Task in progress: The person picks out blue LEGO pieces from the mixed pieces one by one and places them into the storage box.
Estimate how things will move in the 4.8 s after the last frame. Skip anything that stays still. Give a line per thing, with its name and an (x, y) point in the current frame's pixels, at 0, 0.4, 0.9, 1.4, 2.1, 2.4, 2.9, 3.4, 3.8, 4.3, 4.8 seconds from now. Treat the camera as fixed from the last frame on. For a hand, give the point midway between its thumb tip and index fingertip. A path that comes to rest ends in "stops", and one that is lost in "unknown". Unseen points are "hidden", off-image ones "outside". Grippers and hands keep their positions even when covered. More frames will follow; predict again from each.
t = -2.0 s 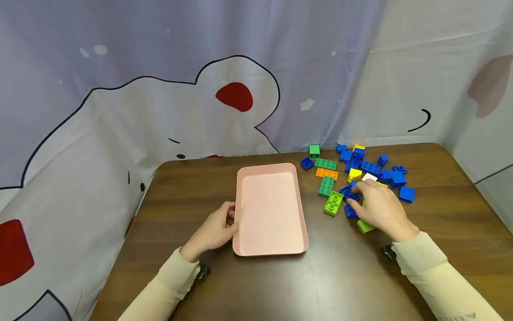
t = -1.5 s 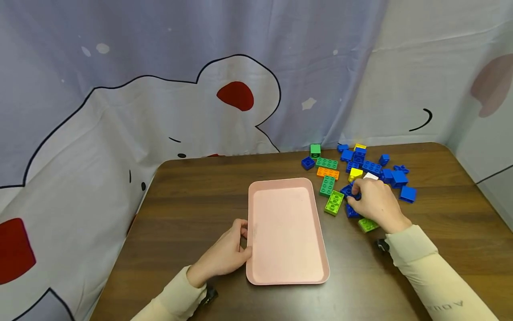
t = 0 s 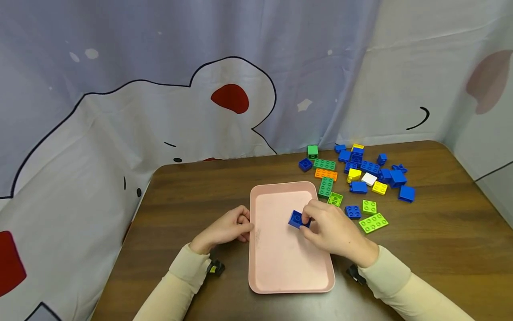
blue 2x3 LEGO brick: (298, 219) (297, 222) (287, 239) stops
blue square 2x2 LEGO brick: (353, 212) (353, 212) (353, 212) (353, 212) (352, 216) (352, 218) (344, 219) (319, 238) (302, 249) (290, 264) (288, 267)
right hand: (300, 225) (298, 228) (296, 223) (335, 208) (341, 217) (340, 217) (332, 220) (308, 237) (291, 250) (279, 265) (277, 266)

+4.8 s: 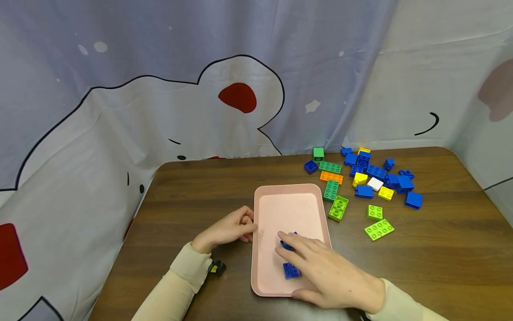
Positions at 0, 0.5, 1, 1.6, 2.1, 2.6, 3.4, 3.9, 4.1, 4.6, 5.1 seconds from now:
tall glossy blue LEGO brick: (414, 200) (414, 200) (414, 200) (414, 200) (414, 200) (416, 201) (420, 221) (422, 229) (410, 224) (375, 222) (337, 243)
right hand: (281, 269) (299, 252) (335, 225) (372, 207) (391, 202) (395, 208) (409, 220) (407, 225) (395, 223) (362, 220) (324, 243)

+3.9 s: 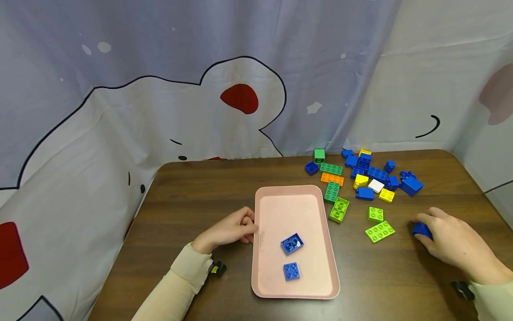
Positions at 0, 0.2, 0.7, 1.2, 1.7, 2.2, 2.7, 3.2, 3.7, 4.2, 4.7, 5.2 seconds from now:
tall glossy blue LEGO brick: (422, 231) (411, 226) (376, 223) (338, 244) (321, 258) (310, 265) stops
large blue LEGO block: (411, 185) (411, 185) (411, 185) (411, 185) (411, 185) (411, 185) (411, 185) (411, 185) (409, 188) (408, 190) (411, 204) (406, 207)
right hand: (408, 227) (396, 225) (363, 222) (325, 244) (310, 258) (306, 260) (326, 238) (358, 210) (386, 193) (397, 194) (402, 204) (395, 206)

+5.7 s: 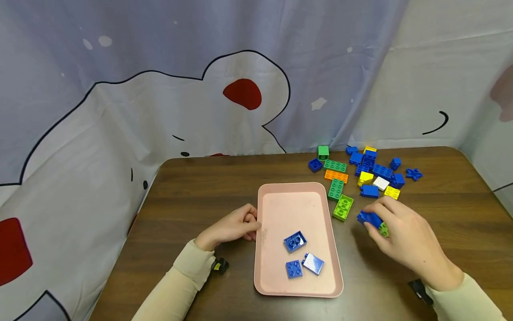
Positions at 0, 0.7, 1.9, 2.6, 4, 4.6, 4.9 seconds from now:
large blue LEGO block: (370, 218) (330, 244) (319, 238) stops
small dark blue LEGO brick: (398, 180) (398, 180) (398, 180) (398, 180) (400, 183) (413, 196) (417, 201)
right hand: (357, 217) (320, 244) (307, 253) (331, 235) (390, 187) (401, 195) (405, 200)

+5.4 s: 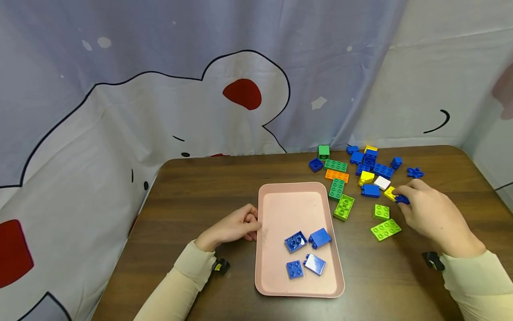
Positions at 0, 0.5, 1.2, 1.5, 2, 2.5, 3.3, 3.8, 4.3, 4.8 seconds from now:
small dark blue LEGO brick: (402, 199) (363, 214) (324, 247) (315, 252) (307, 252) stops
right hand: (391, 199) (352, 214) (313, 250) (304, 261) (291, 265) (306, 249) (339, 211) (347, 199) (357, 196) (359, 200)

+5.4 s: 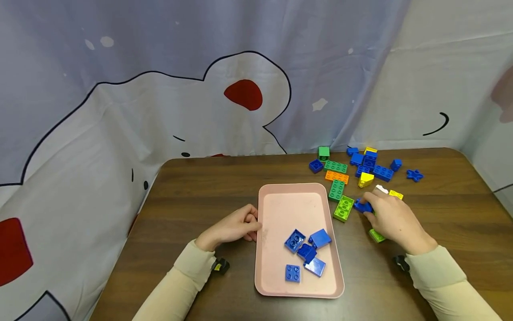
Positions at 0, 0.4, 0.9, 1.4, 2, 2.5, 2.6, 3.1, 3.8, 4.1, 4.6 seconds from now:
narrow blue LEGO brick: (363, 206) (362, 202) (339, 214) (310, 251) (308, 269) stops
right hand: (357, 208) (355, 203) (333, 216) (308, 250) (298, 264) (302, 255) (303, 250) (311, 215) (310, 178) (308, 171) (309, 168)

